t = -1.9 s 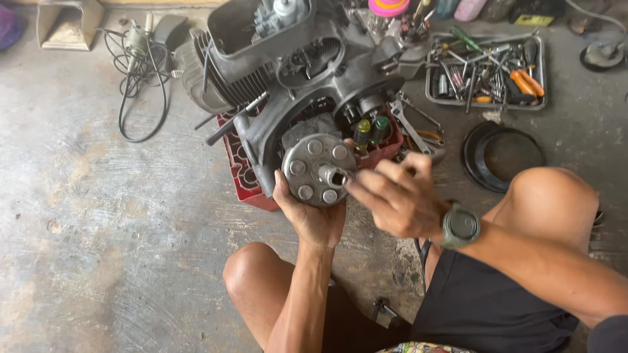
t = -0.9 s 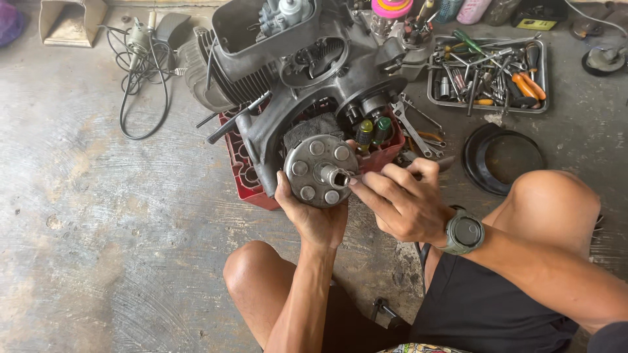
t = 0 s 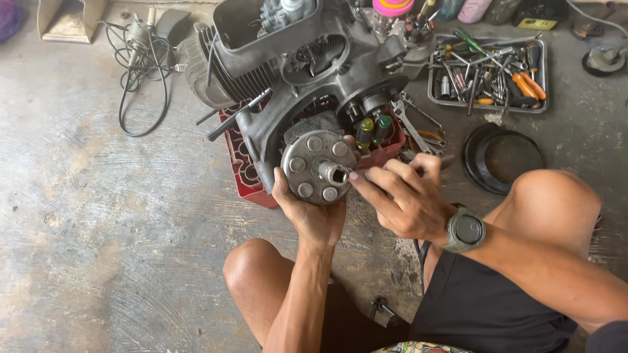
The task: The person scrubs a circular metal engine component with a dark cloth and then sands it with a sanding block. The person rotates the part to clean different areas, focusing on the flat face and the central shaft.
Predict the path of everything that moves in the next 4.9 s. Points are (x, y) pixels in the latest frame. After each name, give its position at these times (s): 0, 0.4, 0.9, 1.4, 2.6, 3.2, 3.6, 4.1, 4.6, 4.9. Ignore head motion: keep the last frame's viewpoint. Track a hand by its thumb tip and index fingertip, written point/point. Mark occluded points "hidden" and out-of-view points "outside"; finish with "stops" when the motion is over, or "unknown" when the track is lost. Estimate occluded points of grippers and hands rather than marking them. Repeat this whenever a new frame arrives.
left hand: (270, 166)/(314, 137) (276, 166)/(318, 141) (273, 166)/(320, 139) (275, 173)/(324, 137) (279, 169)/(320, 144) (273, 168)/(321, 143) (280, 170)/(327, 144) (280, 175)/(323, 147) (280, 170)/(318, 143) (279, 176)/(326, 142)
right hand: (382, 181)/(353, 178) (383, 177)/(353, 172) (387, 185)/(353, 179) (385, 192)/(355, 180) (385, 187)/(358, 186) (389, 188)/(358, 182) (385, 184)/(353, 177) (387, 188)/(360, 186) (383, 181)/(356, 176) (374, 195)/(346, 185)

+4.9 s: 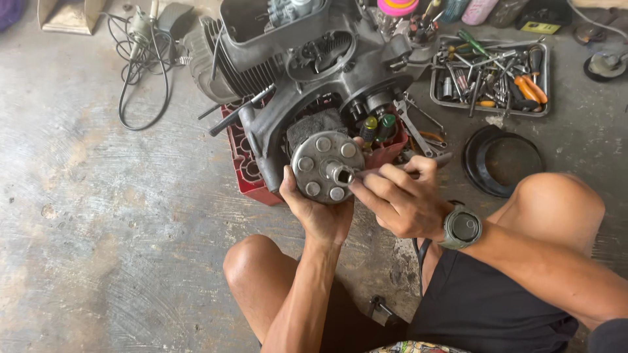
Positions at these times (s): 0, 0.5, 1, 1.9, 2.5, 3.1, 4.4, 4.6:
round metal clutch assembly with central shaft: (328, 168) (329, 168) (327, 167) (328, 169) (327, 170) (338, 168) stops
folded reddish-brown sandpaper: (391, 170) (393, 164) (395, 163) (396, 161) (394, 163) (401, 148) (404, 156) (395, 164)
left hand: (283, 171)/(331, 137) (280, 165)/(327, 136) (281, 167)/(322, 138) (284, 164)/(320, 141) (283, 166)/(320, 142) (294, 157)/(333, 144) (302, 162)/(337, 142) (298, 158)/(336, 137)
right hand: (379, 192)/(350, 181) (389, 180)/(363, 176) (390, 178)/(364, 171) (390, 173)/(357, 171) (386, 177)/(357, 173) (387, 158)/(362, 168) (384, 166)/(370, 168) (378, 173)/(361, 178)

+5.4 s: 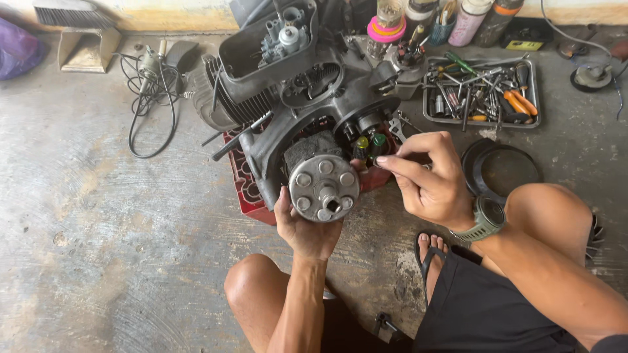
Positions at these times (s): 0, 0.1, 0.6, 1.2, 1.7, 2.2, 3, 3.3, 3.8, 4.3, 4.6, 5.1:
folded reddish-brown sandpaper: (410, 160) (403, 170) (376, 191) (379, 177) (418, 149) (389, 180) (375, 187) (378, 173) (374, 182) (374, 187) stops
left hand: (277, 184)/(328, 157) (283, 189)/(322, 161) (279, 183)/(319, 162) (282, 182)/(320, 163) (288, 186)/(326, 169) (287, 187)/(330, 166) (287, 186)/(325, 166) (288, 178)/(321, 163) (283, 178)/(322, 164) (283, 182)/(322, 167) (287, 180)/(327, 167) (285, 175)/(325, 162)
right hand: (395, 164)/(380, 165) (390, 174)/(372, 178) (371, 190)/(349, 194) (375, 188)/(349, 188) (403, 151)/(381, 148) (374, 187)/(359, 183) (374, 190)/(350, 191) (378, 180)/(357, 180) (379, 184)/(350, 188) (375, 186)/(353, 190) (376, 187)/(358, 191) (367, 196)/(352, 195)

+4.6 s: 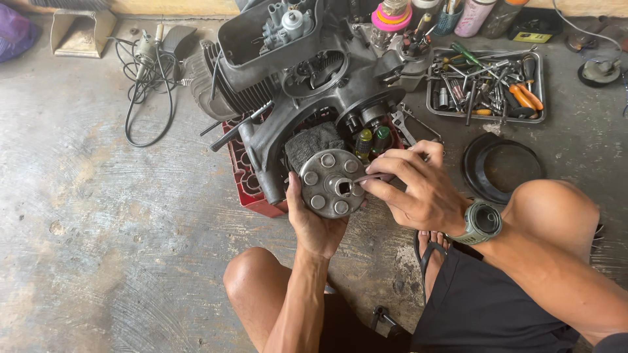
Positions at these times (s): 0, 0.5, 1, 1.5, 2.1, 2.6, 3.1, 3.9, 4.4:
folded reddish-brown sandpaper: (379, 177) (378, 181) (371, 194) (371, 194) (378, 176) (382, 167) (378, 178) (379, 173) (379, 172)
left hand: (288, 172)/(329, 159) (287, 168)/(328, 154) (293, 171)/(331, 154) (294, 167)/(332, 153) (291, 168)/(327, 156) (285, 171)/(330, 156) (287, 167)/(326, 156) (282, 172)/(321, 154) (282, 171)/(314, 151)
right hand: (380, 181)/(363, 185) (371, 190)/(356, 189) (365, 195)/(346, 201) (365, 196)/(344, 204) (373, 180)/(351, 184) (382, 174)/(370, 176) (370, 186)/(353, 186) (371, 186)/(356, 182) (360, 192)/(345, 187)

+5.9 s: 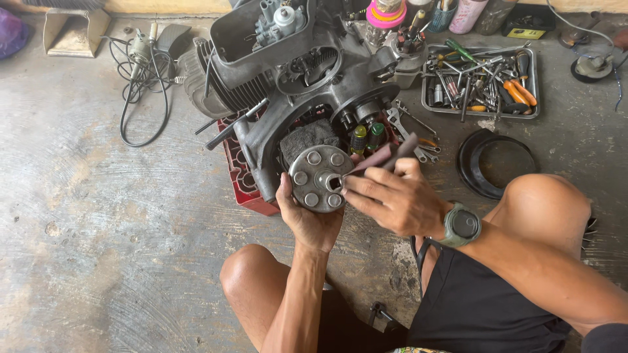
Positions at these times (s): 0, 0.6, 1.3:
folded reddish-brown sandpaper: (383, 158) (384, 153) (392, 143)
right hand: (357, 193)/(342, 192) (356, 194)/(345, 191) (377, 164)/(359, 160)

